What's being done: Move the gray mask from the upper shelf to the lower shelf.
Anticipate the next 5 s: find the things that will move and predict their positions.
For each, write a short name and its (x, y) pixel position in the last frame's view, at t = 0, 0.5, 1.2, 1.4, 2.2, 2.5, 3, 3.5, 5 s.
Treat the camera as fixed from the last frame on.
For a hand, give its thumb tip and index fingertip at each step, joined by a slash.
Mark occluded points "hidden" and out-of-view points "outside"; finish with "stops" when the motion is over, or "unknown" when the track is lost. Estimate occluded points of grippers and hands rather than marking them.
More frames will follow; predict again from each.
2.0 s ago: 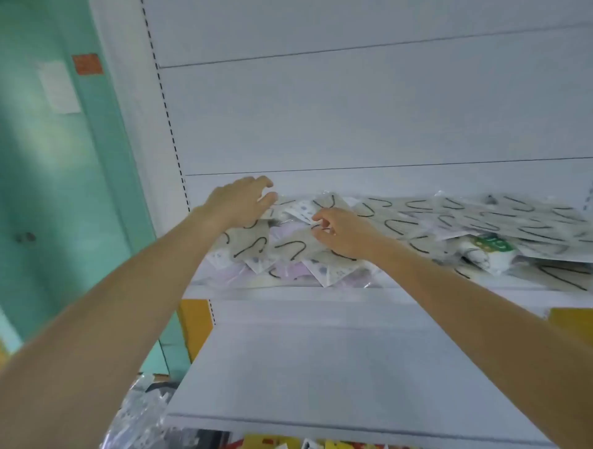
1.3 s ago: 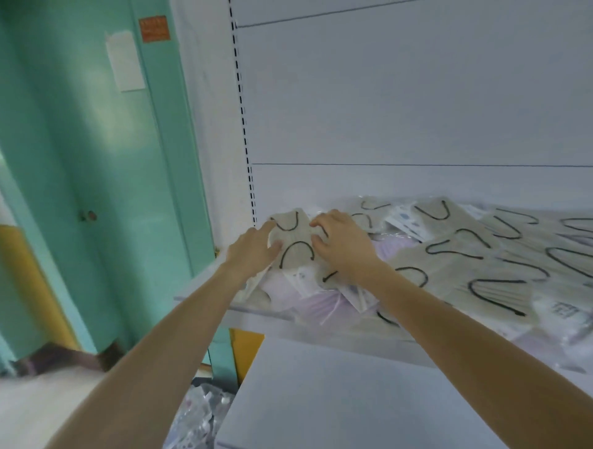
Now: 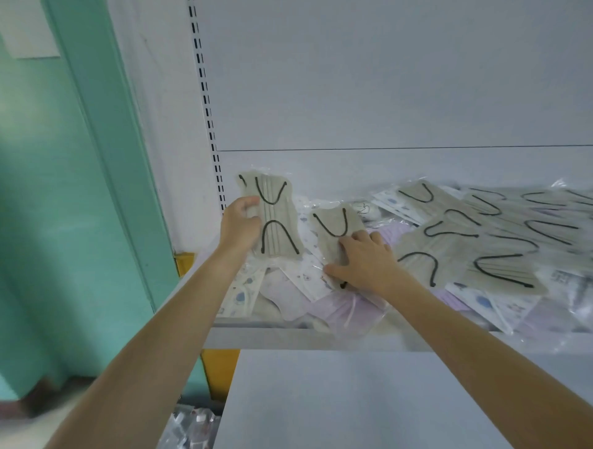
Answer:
stack of gray masks with black loops: (273, 215) (296, 212) (346, 231) (394, 223) (376, 247) (362, 237) (409, 228) (404, 228) (289, 428)
left hand: (250, 221)/(254, 194) (300, 206)/(289, 193) (337, 225)/(330, 201) (390, 213)/(390, 206) (372, 259)/(361, 228) (359, 251)/(348, 220) (398, 240)/(384, 207) (401, 216)/(413, 213) outside/(269, 415)
right hand: (325, 264)/(340, 243) (308, 226)/(297, 234) (440, 224)/(425, 230) (408, 250)/(395, 225) (465, 288)/(454, 265) (483, 252)/(477, 255) (451, 227)/(445, 208) (470, 215)/(452, 222) outside/(309, 417)

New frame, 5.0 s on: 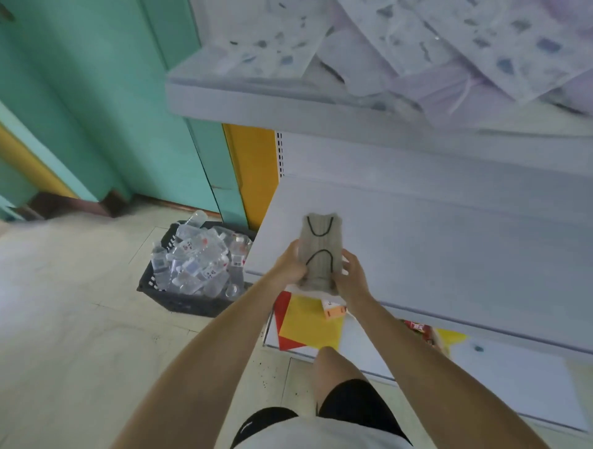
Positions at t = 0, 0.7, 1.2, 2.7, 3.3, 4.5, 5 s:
stack of gray masks with black loops: (321, 252) (309, 204) stops
left hand: (306, 267)/(302, 239) (290, 219)/(291, 211) (291, 235)/(290, 214) outside outside outside outside
right hand: (334, 271)/(341, 249) (309, 223)/(309, 213) (334, 259)/(331, 234) outside outside outside outside

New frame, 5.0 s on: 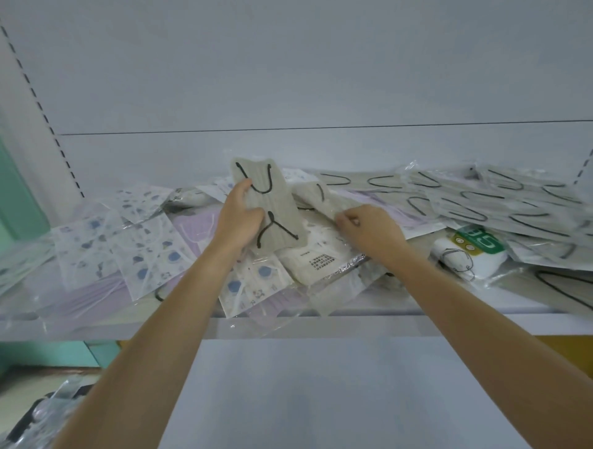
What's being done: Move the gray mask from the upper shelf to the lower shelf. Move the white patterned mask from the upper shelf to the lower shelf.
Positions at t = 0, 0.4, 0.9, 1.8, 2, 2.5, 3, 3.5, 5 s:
stack of gray masks with black loops: (269, 204) (274, 197) (264, 194) (277, 200) (289, 200) (300, 228) (215, 432) outside (143, 356)
left hand: (257, 209)/(248, 173) (267, 204)/(261, 178) (264, 187)/(245, 166) (269, 188)/(270, 186) (278, 186)/(293, 189) (281, 236)/(284, 205) outside/(161, 377) outside/(108, 448) (89, 397)/(99, 375)
right hand: (338, 210)/(341, 227) (304, 203)/(299, 196) (351, 186)/(362, 202) (352, 165)/(345, 162) (324, 201)/(312, 194) (349, 215)/(323, 207) (233, 429)/(257, 346) outside (129, 425)/(134, 392)

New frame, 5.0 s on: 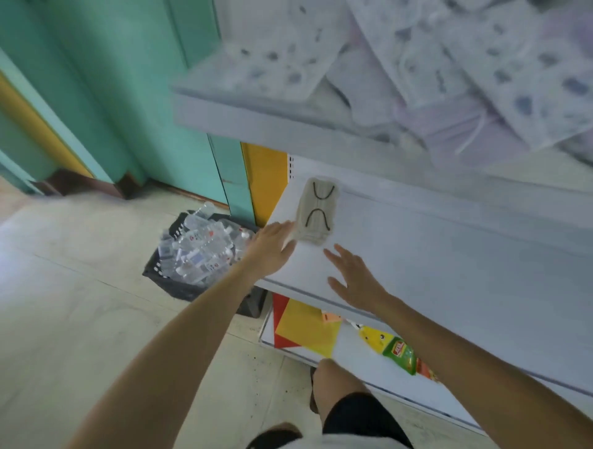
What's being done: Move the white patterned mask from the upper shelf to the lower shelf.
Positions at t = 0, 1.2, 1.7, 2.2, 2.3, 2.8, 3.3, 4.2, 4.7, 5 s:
stack of white patterned masks: (278, 56) (305, 64) (285, 47) (300, 51) (309, 20) (400, 44) (379, 67) (558, 22) (585, 49) outside
left hand: (293, 238)/(293, 220) (310, 90)/(281, 40) (279, 38)/outside (289, 77)/(253, 2) (287, 55)/outside (425, 24)/(417, 49) (363, 80)/(347, 39) (556, 46)/outside (568, 75)/outside outside
right hand: (328, 275)/(326, 247) (407, 102)/(430, 105) (449, 50)/(442, 83) (421, 65)/(430, 33) (464, 104)/(497, 70) (467, 3)/(451, 63) outside outside outside outside

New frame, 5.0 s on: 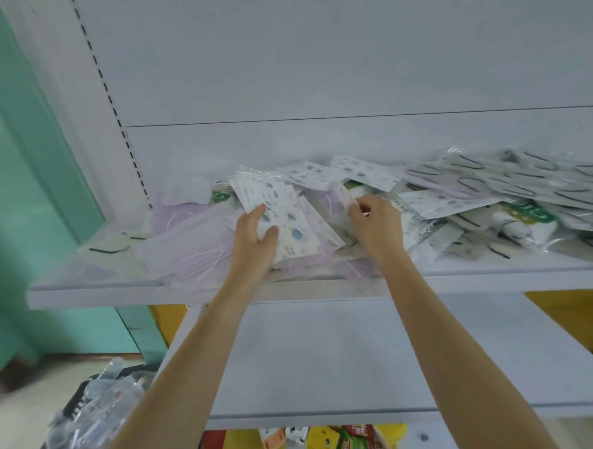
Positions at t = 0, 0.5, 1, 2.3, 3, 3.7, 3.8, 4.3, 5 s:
stack of white patterned masks: (276, 215) (279, 218) (258, 212) (168, 421) (248, 334) (239, 326) stops
left hand: (273, 223)/(265, 200) (263, 232)/(249, 197) (249, 213)/(240, 211) outside/(166, 400) (215, 357)/(213, 336) (194, 374)/(193, 349) (189, 380)/(192, 352) (203, 295)/(218, 268) (352, 226)/(348, 211)
right hand: (358, 205)/(355, 221) (326, 189)/(328, 169) (310, 199)/(308, 204) (200, 447)/(211, 395) (263, 348)/(262, 335) (251, 371)/(266, 345) (250, 380)/(262, 349) (269, 311)/(258, 284) (386, 195)/(384, 173)

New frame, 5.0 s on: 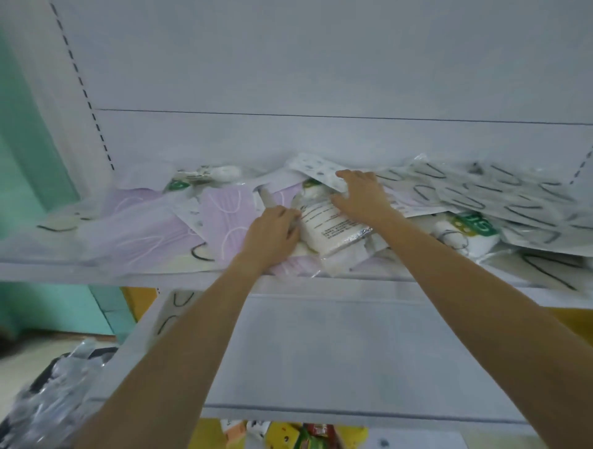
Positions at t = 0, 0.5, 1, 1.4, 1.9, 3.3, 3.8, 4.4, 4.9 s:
stack of white patterned masks: hidden (278, 206) (287, 202) (294, 205) (270, 194) (235, 188) (246, 182) (264, 186) (199, 172)
purple mask in clear wrapper: hidden hidden hidden hidden hidden (289, 177) (335, 151) (361, 180) (363, 187)
left hand: (297, 224)/(298, 209) (279, 201)/(254, 181) (272, 214)/(276, 191) (278, 191)/(284, 195) (257, 209)/(255, 187) (242, 207)/(217, 187) (249, 209)/(228, 179) (267, 214)/(248, 179) (193, 196)/(175, 163)
right hand: (336, 196)/(339, 174) (291, 209)/(288, 209) (362, 216)/(366, 222) (315, 223)/(306, 222) (344, 190)/(347, 182) (319, 161)/(315, 166) (363, 164)/(356, 165) (347, 206)/(343, 198) (241, 239)/(241, 218)

